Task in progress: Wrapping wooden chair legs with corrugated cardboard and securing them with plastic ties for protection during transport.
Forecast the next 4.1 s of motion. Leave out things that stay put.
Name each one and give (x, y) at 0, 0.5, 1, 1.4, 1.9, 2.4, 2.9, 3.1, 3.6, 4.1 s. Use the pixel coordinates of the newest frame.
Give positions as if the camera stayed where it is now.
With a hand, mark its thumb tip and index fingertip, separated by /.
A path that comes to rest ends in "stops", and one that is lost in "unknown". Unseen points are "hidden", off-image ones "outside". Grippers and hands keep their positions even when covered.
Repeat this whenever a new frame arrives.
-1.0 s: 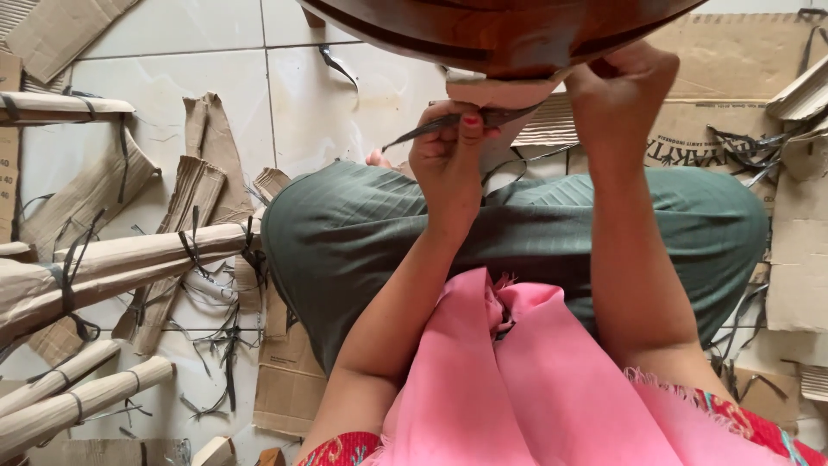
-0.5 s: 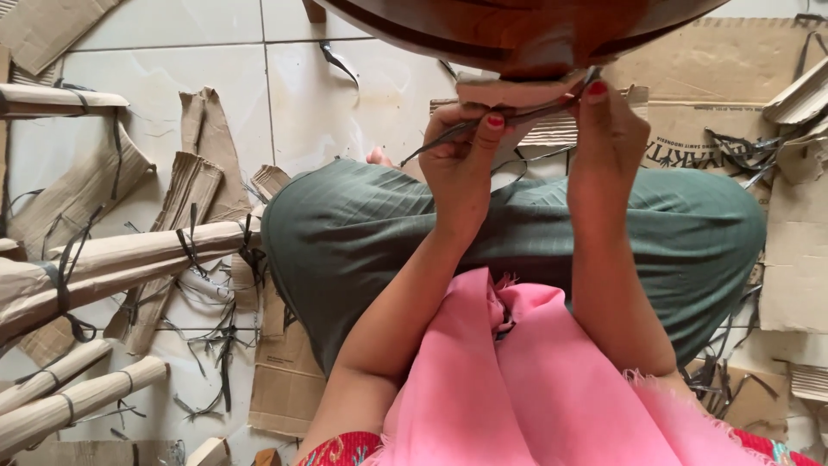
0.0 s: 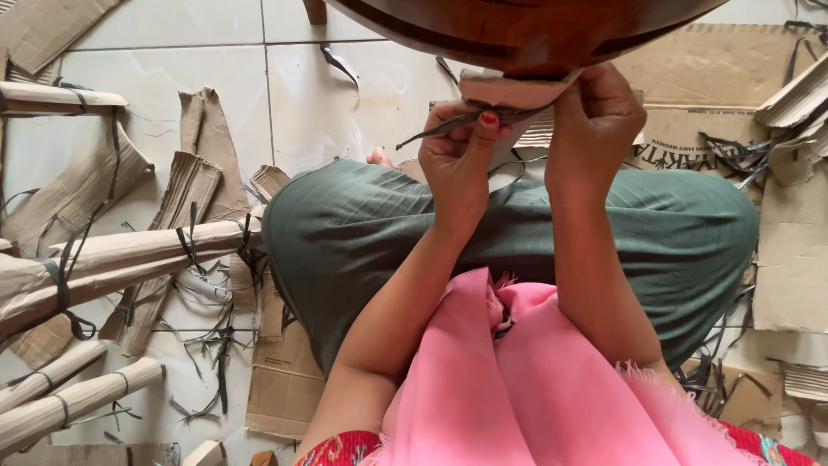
black plastic tie: (468, 118) (450, 107) (452, 102) (457, 105) (444, 112) (482, 120) (513, 128) (515, 131) (512, 120) (480, 95)
left hand: (493, 118)/(482, 114) (471, 102)/(465, 104) (464, 97)/(455, 91) (459, 111)/(448, 103) (436, 120)/(435, 110) (496, 155)/(487, 149) (478, 144)/(483, 137) (479, 114)/(482, 98) (474, 107)/(480, 110) (437, 128)/(439, 145)
right hand: (563, 75)/(553, 75) (490, 108)/(535, 64) (488, 106)/(529, 61) (478, 102)/(566, 99) (485, 101)/(470, 90) (489, 138)/(480, 108) (497, 132)/(492, 122) (495, 130)/(500, 125) (518, 119)/(507, 112) (532, 121)/(496, 97)

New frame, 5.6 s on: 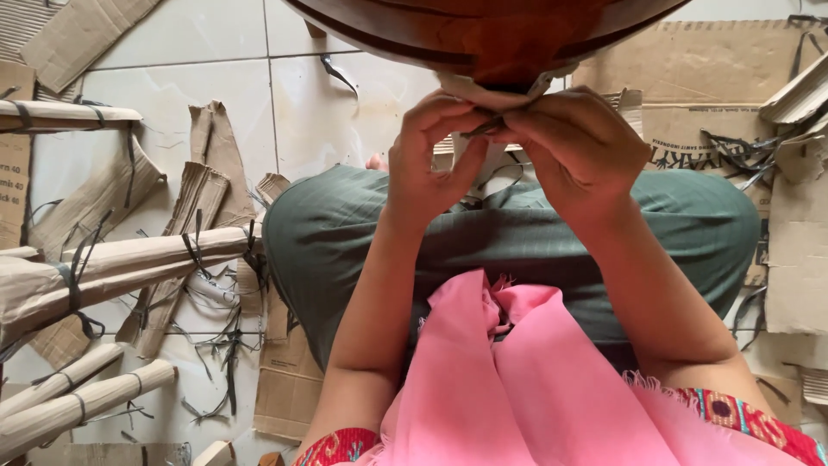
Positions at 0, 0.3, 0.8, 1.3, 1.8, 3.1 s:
black plastic tie: (488, 126) (484, 118) (498, 128) (496, 142) (502, 140) (506, 128)
left hand: (486, 134)/(467, 104) (486, 134)/(455, 116) (485, 139)/(474, 133) (485, 146)/(489, 138) (493, 149)/(498, 143) (480, 143)/(488, 154)
right hand: (509, 113)/(511, 118) (513, 112)/(506, 110) (534, 131)/(517, 134) (527, 148)/(514, 151) (514, 137)/(499, 153) (564, 84)/(555, 84)

